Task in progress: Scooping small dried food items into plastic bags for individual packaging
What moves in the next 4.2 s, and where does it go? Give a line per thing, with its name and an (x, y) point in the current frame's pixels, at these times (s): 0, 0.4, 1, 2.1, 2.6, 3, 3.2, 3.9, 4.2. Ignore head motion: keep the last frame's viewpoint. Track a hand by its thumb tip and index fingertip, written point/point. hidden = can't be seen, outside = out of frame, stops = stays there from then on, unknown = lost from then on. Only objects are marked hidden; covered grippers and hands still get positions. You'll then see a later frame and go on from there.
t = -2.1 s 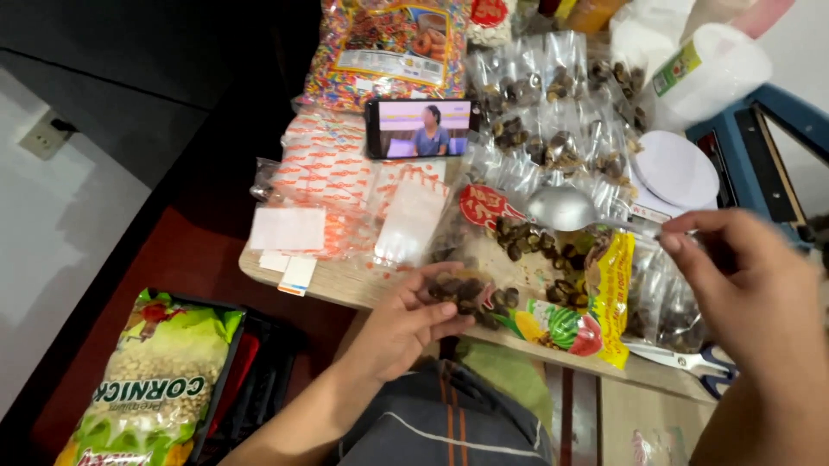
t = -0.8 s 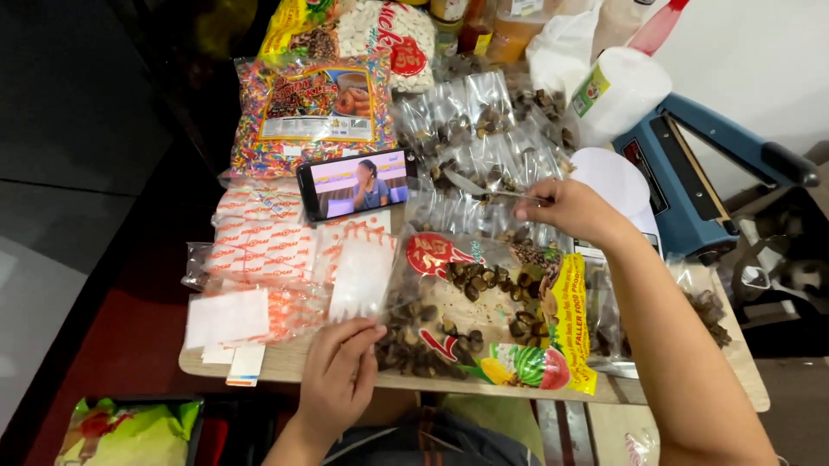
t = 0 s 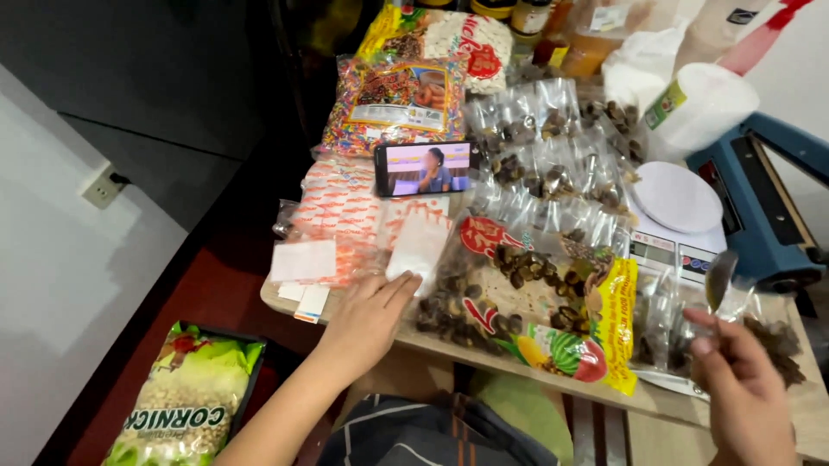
metal spoon: (716, 295) (679, 333) (614, 353) (612, 284) hidden hidden hidden (578, 269) (567, 283)
small clear plastic bag: (412, 265) (397, 327) (508, 385) (493, 433) (560, 432) (558, 434) (557, 431) (533, 430) (493, 410)
left hand: (393, 313)/(415, 280) (386, 350)/(401, 331) (485, 408)/(483, 385) (475, 413)/(473, 409) (547, 420)/(545, 420) (543, 421)/(543, 420) (542, 419)/(544, 415) (525, 419)/(519, 416) (480, 392)/(479, 396)
right hand: (696, 344)/(692, 314) (674, 376)/(670, 352) (536, 396)/(550, 405) (668, 314)/(670, 300) (532, 256)/(516, 247) (525, 229)/(545, 228) (546, 262)/(543, 240) (621, 235)/(622, 241) (616, 315)/(590, 289)

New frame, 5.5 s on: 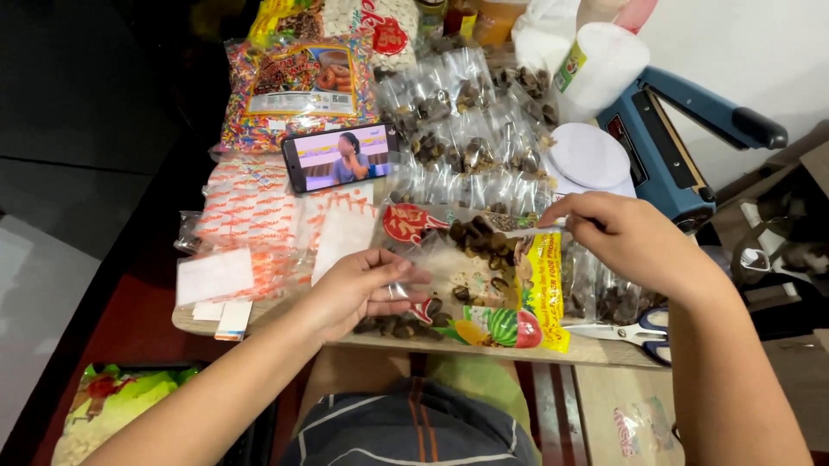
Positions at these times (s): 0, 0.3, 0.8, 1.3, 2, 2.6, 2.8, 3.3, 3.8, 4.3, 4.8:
metal spoon: (521, 233) (506, 234) (464, 242) (523, 245) (493, 275) (494, 311) (503, 311) (492, 309) (530, 270) (487, 265) (508, 263)
small clear plastic bag: (417, 274) (417, 277) (423, 266) (437, 277) (443, 295) (450, 314) (452, 314) (447, 312) (396, 310) (388, 278) (391, 281)
left hand: (407, 265)/(399, 271) (406, 255)/(407, 267) (440, 292)/(448, 256) (446, 302)/(458, 261) (431, 300)/(458, 283) (434, 324)/(471, 321) (435, 324)/(477, 321) (433, 323)/(445, 318) (405, 324)/(414, 289) (358, 269)/(409, 262) (358, 267)/(414, 263)
right hand: (577, 220)/(540, 228) (556, 221)/(523, 227) (521, 246)/(496, 229) (608, 252)/(582, 243) (550, 297)/(543, 275) (565, 356)/(541, 322) (558, 349)/(542, 316) (548, 368)/(542, 317) (578, 292)/(561, 268) (529, 277)/(507, 267) (560, 278)/(535, 266)

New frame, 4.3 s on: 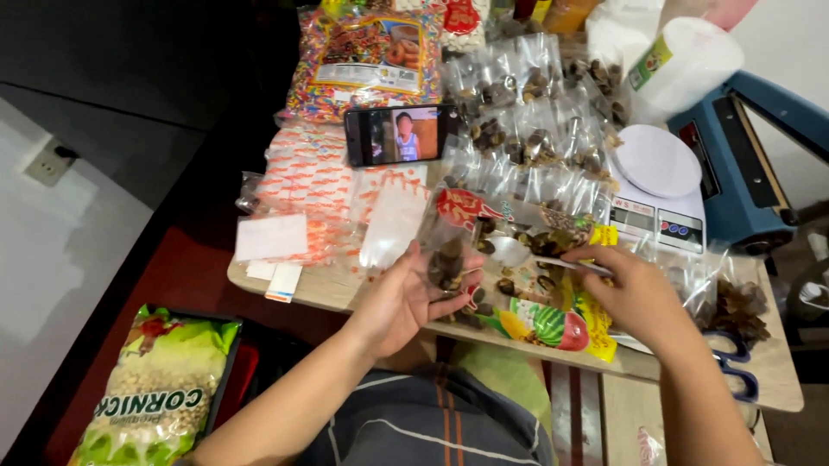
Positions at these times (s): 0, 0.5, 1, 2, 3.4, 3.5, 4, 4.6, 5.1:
metal spoon: (544, 259) (568, 260) (582, 260) (578, 267) (533, 235) (520, 230) (540, 249) (563, 243) (587, 256)
small clear plastic bag: (446, 259) (449, 262) (442, 269) (446, 267) (389, 303) (390, 307) (389, 304) (389, 316) (393, 319)
left hand: (418, 245)/(467, 246) (419, 243)/(473, 247) (464, 291)/(480, 276) (444, 233)/(483, 245) (407, 292)/(426, 294) (404, 292)/(423, 294) (403, 293)/(422, 295) (412, 316)/(429, 316) (417, 318)/(432, 318)
right hand: (588, 277)/(565, 264) (625, 282)/(597, 266) (640, 282)/(611, 268) (634, 289)/(605, 274) (547, 256)/(535, 243) (538, 256)/(523, 241) (599, 257)/(578, 251) (608, 253)/(598, 244) (633, 275)/(622, 264)

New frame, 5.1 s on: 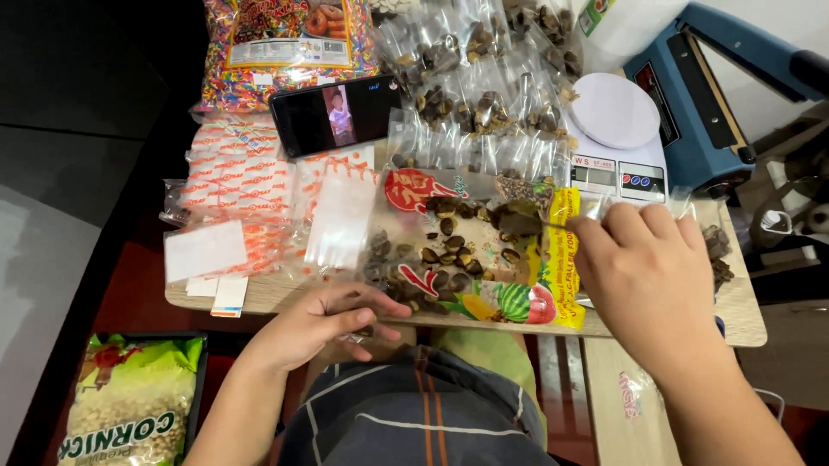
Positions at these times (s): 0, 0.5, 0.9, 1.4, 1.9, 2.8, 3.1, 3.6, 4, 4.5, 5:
metal spoon: (541, 224) (482, 215) (454, 255) (512, 210) (556, 204) (521, 207) (534, 214) (532, 208) (509, 233) (503, 235) (575, 193)
small clear plastic bag: (347, 318) (349, 320) (341, 313) (339, 310) (342, 313) (341, 317) (338, 316) (334, 316) (347, 319) (403, 309) (408, 289)
left hand: (372, 314)/(390, 310) (374, 317)/(392, 312) (366, 306)/(390, 299) (366, 309)/(390, 304) (369, 311)/(386, 311) (364, 311)/(386, 308) (362, 311)/(378, 310) (360, 310)/(377, 309) (372, 318)/(390, 309) (428, 321)/(439, 304) (404, 272)/(450, 276)
right hand: (589, 238)/(578, 229) (525, 222)/(519, 211) (477, 249)/(463, 242) (557, 220)/(550, 209) (626, 207)/(609, 209) (557, 213)/(554, 207) (563, 216)/(564, 215) (564, 217)/(555, 209) (557, 234)/(541, 229) (578, 233)/(559, 225) (662, 240)/(655, 212)

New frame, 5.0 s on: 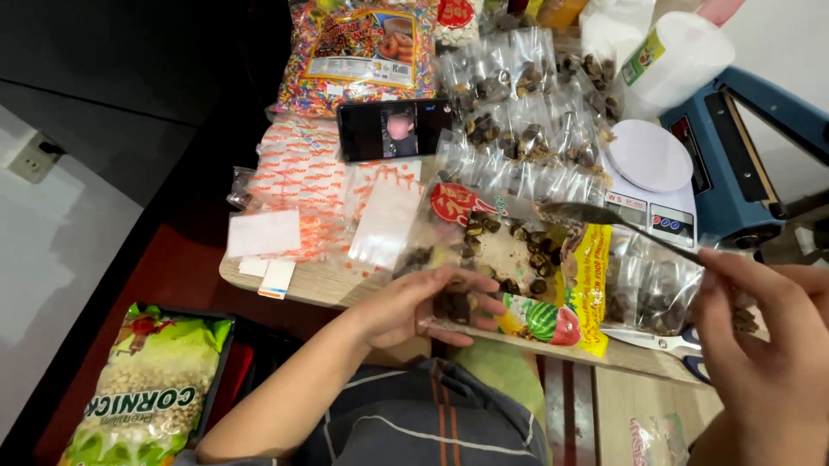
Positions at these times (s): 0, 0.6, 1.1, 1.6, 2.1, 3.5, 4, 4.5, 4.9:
metal spoon: (622, 224) (520, 241) (549, 241) (550, 255) (499, 276) (560, 269) (565, 272) (558, 274) (557, 272)
small clear plastic bag: (453, 295) (395, 289) (423, 281) (435, 311) (452, 314) (480, 181) (565, 33) (554, 27) hidden
left hand: (454, 278)/(492, 289) (414, 322)/(431, 283) (402, 246)/(462, 278) (455, 341)/(478, 311) (458, 340)/(484, 315) (491, 166)/(494, 164) (562, 11)/(563, 20) (539, 53)/(539, 62) (536, 25)/(558, 7)
right hand: (704, 276)/(700, 249) (561, 247)/(558, 237) (601, 246)/(584, 242) (615, 249)/(597, 247) (612, 275)/(573, 261) (603, 300)/(600, 286) stops

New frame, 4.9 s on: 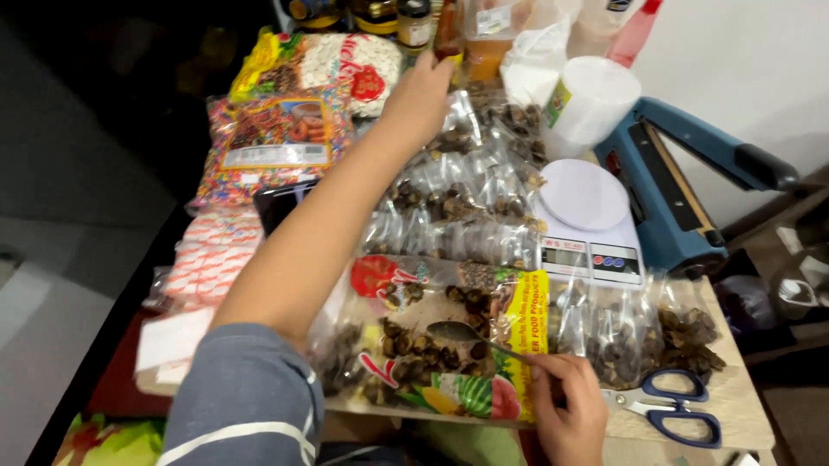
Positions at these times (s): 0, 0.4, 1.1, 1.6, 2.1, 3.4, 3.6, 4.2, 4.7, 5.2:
metal spoon: (487, 342) (484, 340) (484, 342) (482, 344) (481, 349) (479, 346) (479, 347) (482, 349) (462, 358) (433, 352)
small clear plastic bag: hidden hidden hidden hidden hidden (298, 312) (294, 322) (262, 402) (343, 427) outside
left hand: (431, 99)/(450, 80) (294, 203)/(306, 152) (250, 166)/(262, 149) (267, 231)/(309, 214) (254, 230)/(282, 221) (285, 366)/(294, 343) (284, 372)/(290, 367) (254, 432)/(263, 426) (360, 434)/(351, 408) outside
right hand: (538, 371)/(530, 360) (537, 366)/(531, 356) (535, 368)/(530, 355) (533, 369)/(528, 358) (532, 370)/(526, 359) (531, 368)/(524, 360) (531, 369)/(525, 361) (534, 373)/(527, 363) (516, 405)/(512, 373) (440, 449)/(457, 459)

